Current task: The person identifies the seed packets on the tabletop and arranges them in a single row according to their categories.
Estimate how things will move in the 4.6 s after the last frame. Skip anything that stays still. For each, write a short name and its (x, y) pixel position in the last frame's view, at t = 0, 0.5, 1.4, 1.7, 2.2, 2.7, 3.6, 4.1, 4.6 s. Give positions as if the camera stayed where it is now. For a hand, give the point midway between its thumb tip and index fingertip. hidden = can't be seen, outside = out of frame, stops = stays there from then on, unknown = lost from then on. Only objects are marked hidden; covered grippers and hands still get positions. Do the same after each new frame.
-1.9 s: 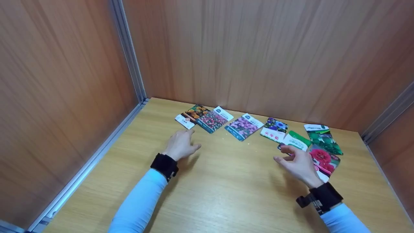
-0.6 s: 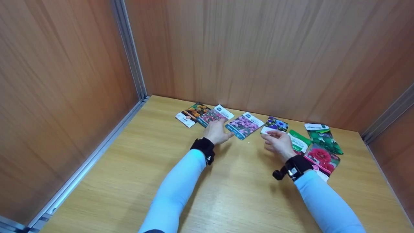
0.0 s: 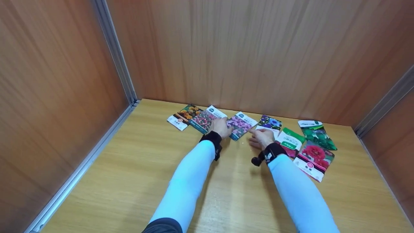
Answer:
pink-purple flower seed packet: (240, 126) (241, 127) (238, 124) (233, 122) (216, 128) (194, 149) (171, 168) (171, 170) (171, 174)
left hand: (227, 123) (227, 128) (226, 121) (220, 118) (204, 124) (182, 142) (160, 160) (159, 161) (161, 158)
right hand: (250, 131) (244, 130) (240, 131) (234, 129) (220, 133) (200, 151) (179, 167) (178, 168) (179, 165)

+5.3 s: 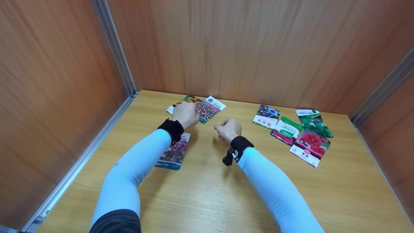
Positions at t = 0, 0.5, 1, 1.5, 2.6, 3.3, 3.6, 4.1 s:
red and pink flower field seed packet: (208, 109) (208, 109) (210, 109) (211, 108) (218, 98) (226, 114) (226, 120) (215, 135)
left hand: (192, 114) (197, 110) (199, 111) (202, 112) (206, 99) (215, 113) (216, 119) (203, 134)
right hand: (214, 128) (230, 122) (241, 122) (236, 123) (228, 119) (230, 117) (231, 121) (220, 136)

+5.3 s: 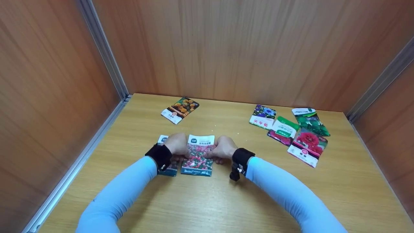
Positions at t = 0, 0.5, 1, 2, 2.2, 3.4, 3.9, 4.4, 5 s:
green cucumber seed packet: (310, 122) (310, 122) (310, 122) (310, 122) (310, 122) (310, 122) (310, 122) (307, 118) (310, 112)
left hand: (185, 157) (185, 157) (185, 156) (212, 134) (214, 130) (222, 150) (218, 161) (208, 166) (210, 165)
right hand: (206, 156) (206, 157) (205, 158) (217, 147) (221, 144) unknown

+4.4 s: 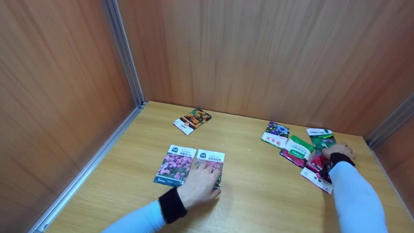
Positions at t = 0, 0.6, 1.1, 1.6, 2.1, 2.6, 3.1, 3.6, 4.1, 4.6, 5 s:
green cucumber seed packet: (323, 140) (327, 134) (330, 129) (309, 119) (269, 148) (257, 157) (248, 160) (240, 175) (240, 179) stops
left hand: (216, 182) (218, 181) (219, 173) (233, 166) (246, 147) (247, 152) (234, 155) (228, 169) (227, 173) (227, 173) (231, 167)

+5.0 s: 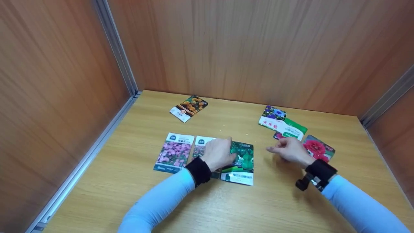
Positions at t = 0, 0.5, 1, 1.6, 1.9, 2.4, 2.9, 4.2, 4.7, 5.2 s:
large red hollyhock seed packet: (314, 155) (314, 155) (314, 155) (313, 156) (313, 155) (320, 155) (301, 149) (277, 163) (272, 168) (271, 168)
left hand: (230, 152) (236, 151) (234, 153) (233, 157) (234, 153) (240, 154) (259, 156) (268, 158) (268, 184) (267, 183)
right hand: (269, 150) (309, 144) (322, 154) (318, 155) (318, 153) (321, 150) (300, 141) (280, 157) (276, 162) (278, 166)

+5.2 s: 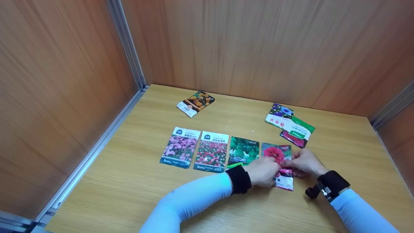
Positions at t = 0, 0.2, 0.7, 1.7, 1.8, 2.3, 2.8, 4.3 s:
orange marigold seed packet: (196, 104) (196, 104) (196, 104) (196, 104) (196, 104) (196, 104) (198, 103) (229, 114)
left hand: (272, 180) (273, 180) (274, 181) (214, 113) (207, 108) (190, 105) (189, 102) (215, 112)
right hand: (284, 164) (286, 166) (286, 166) (283, 160) (282, 159) (282, 161) (277, 162) (265, 147)

